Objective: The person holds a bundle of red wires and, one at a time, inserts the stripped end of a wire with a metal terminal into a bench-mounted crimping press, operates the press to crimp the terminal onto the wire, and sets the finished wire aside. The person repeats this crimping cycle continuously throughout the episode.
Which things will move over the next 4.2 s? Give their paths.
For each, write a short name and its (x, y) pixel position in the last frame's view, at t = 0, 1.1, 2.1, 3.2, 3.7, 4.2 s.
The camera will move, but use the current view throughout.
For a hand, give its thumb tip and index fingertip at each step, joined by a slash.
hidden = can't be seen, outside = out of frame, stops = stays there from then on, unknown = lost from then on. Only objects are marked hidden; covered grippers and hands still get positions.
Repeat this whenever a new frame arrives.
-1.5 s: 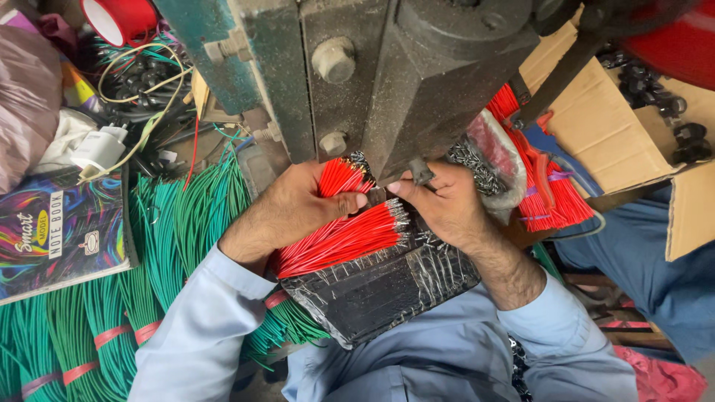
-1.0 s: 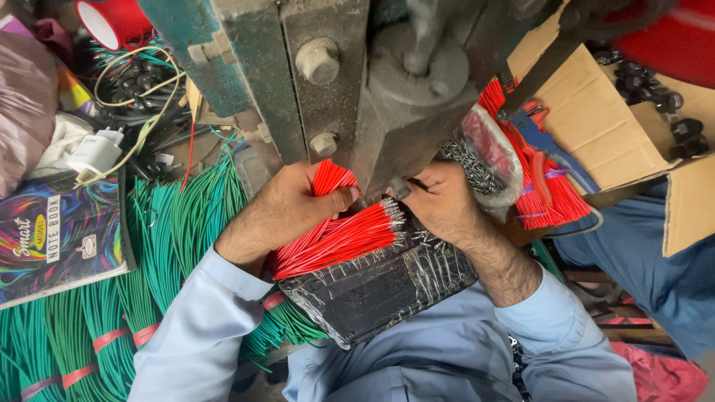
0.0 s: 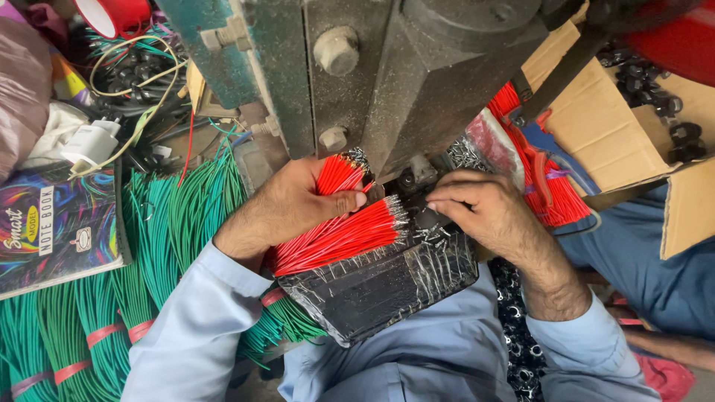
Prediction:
right hand: (435, 205)/(431, 199) (463, 236)/(459, 222) (394, 188)/(393, 188) (431, 215)/(425, 202) (397, 185)/(399, 181) (389, 187)/(394, 188)

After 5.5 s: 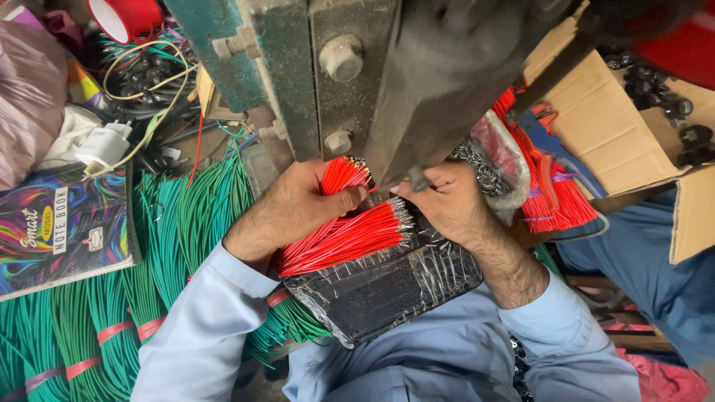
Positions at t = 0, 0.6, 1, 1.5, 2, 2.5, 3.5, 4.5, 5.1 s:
right hand: (400, 187)/(405, 190) (431, 233)/(426, 223) (424, 188)/(417, 186) (397, 186)/(399, 186) (395, 191)/(393, 187) (432, 224)/(430, 218) (394, 188)/(401, 185) (425, 186)/(413, 184) (396, 189)/(404, 191)

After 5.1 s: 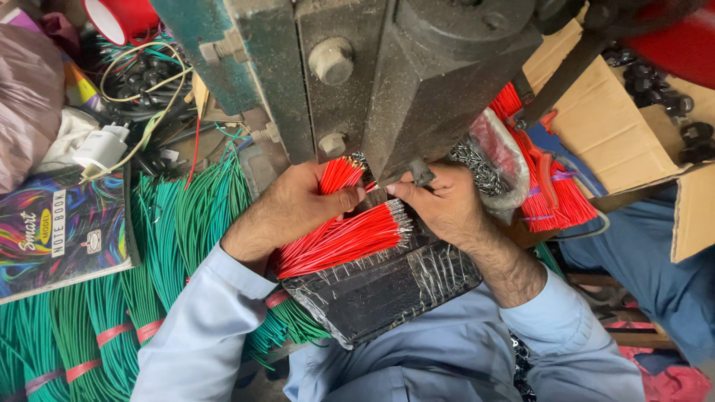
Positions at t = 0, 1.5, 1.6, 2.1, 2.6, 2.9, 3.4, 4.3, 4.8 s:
left hand: (359, 197)/(355, 201) (356, 194)/(360, 194) (357, 194)/(360, 196) (357, 193)/(359, 191) (361, 199)/(366, 192) (357, 195)/(360, 196) stops
right hand: (395, 189)/(403, 190) (396, 188)/(403, 189) (397, 188)/(405, 191) (420, 208)/(412, 201) (445, 196)/(441, 189) (412, 188)/(405, 181) (399, 186)/(398, 185) (441, 209)/(433, 201) (436, 193)/(424, 187)

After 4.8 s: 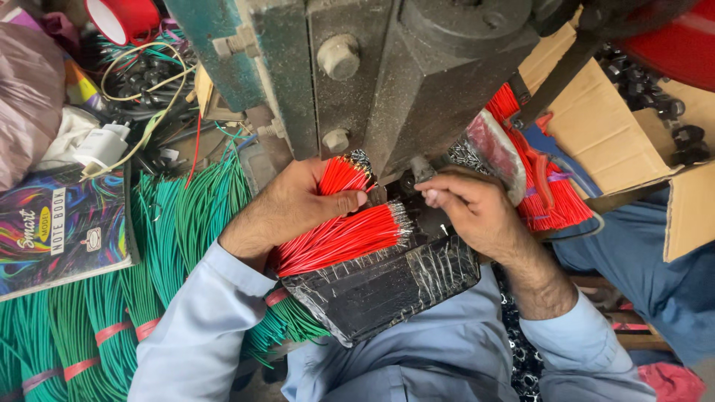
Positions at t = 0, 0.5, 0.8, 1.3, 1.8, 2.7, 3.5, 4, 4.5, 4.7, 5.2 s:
right hand: (434, 193)/(422, 187) (394, 188)/(400, 188) (392, 188)/(397, 189) (447, 233)/(443, 221) (402, 189)/(402, 186) (454, 251)/(441, 238) (399, 186)/(401, 184) (393, 189)/(399, 190) (429, 196)/(421, 192) (492, 161)/(488, 150) (480, 189)/(469, 171)

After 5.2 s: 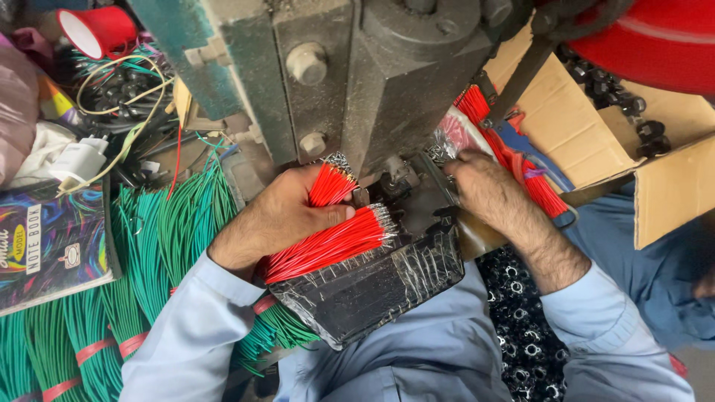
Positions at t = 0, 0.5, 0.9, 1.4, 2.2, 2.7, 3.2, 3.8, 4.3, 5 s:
left hand: (350, 214)/(353, 199) (353, 212)/(352, 197) (326, 224)/(347, 201) (346, 204)/(349, 199) (340, 199)/(344, 204) (337, 208)/(344, 207) (339, 203)/(345, 201) (345, 208)/(346, 205) (342, 201)/(346, 202) (341, 207)/(343, 208)
right hand: (462, 190)/(450, 173) (474, 166)/(469, 156) (434, 231)/(424, 221) (436, 219)/(426, 209) (389, 194)/(384, 188) (377, 193)/(383, 196) (378, 199)/(375, 194) (409, 211)/(407, 205) (383, 189)/(383, 187) (382, 201)/(378, 194)

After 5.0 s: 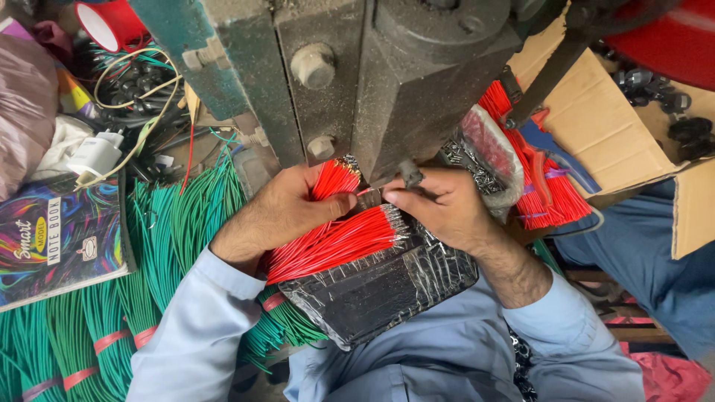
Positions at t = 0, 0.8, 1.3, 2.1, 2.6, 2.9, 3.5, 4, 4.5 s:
right hand: (395, 199)/(391, 192) (427, 187)/(421, 185) (391, 189)/(400, 189) (405, 206)/(398, 196) (429, 210)/(426, 204) (405, 191)/(400, 187) (390, 190)/(391, 188) (427, 228)/(425, 217) (402, 190)/(400, 186)

